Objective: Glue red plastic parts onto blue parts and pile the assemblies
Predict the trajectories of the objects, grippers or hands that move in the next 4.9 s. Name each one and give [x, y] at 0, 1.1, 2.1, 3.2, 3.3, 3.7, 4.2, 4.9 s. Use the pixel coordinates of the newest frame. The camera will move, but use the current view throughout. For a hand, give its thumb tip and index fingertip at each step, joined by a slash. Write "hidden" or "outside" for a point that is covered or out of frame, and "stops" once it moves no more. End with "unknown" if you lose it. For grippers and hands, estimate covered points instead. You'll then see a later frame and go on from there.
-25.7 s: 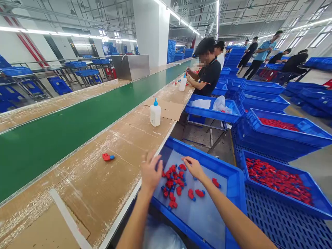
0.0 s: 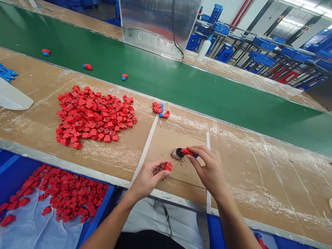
small red plastic block: [169, 167] [167, 173] hidden hidden [249, 170] stops
red and blue plastic piece: [189, 152] [172, 172] hidden hidden [252, 177] stops
small red plastic block: hidden hidden [118, 140] [143, 155] [152, 156] [164, 168] stops
red and blue plastic piece: [124, 77] [124, 77] [124, 77] [173, 103] [184, 114] [189, 151] [181, 153] [164, 168]
left hand: [171, 172]/[173, 164] [170, 177]/[174, 175] [122, 141]/[120, 140] [145, 157]/[146, 151] [155, 162]/[157, 155] [166, 172]/[169, 167] [166, 174]/[170, 167] [165, 177]/[169, 169]
right hand: [191, 155]/[187, 150] [177, 176]/[171, 176] [235, 150]/[241, 141] [175, 111]/[173, 109] [186, 128]/[182, 123] [189, 156]/[187, 149] [187, 157]/[183, 154] [174, 172]/[170, 167]

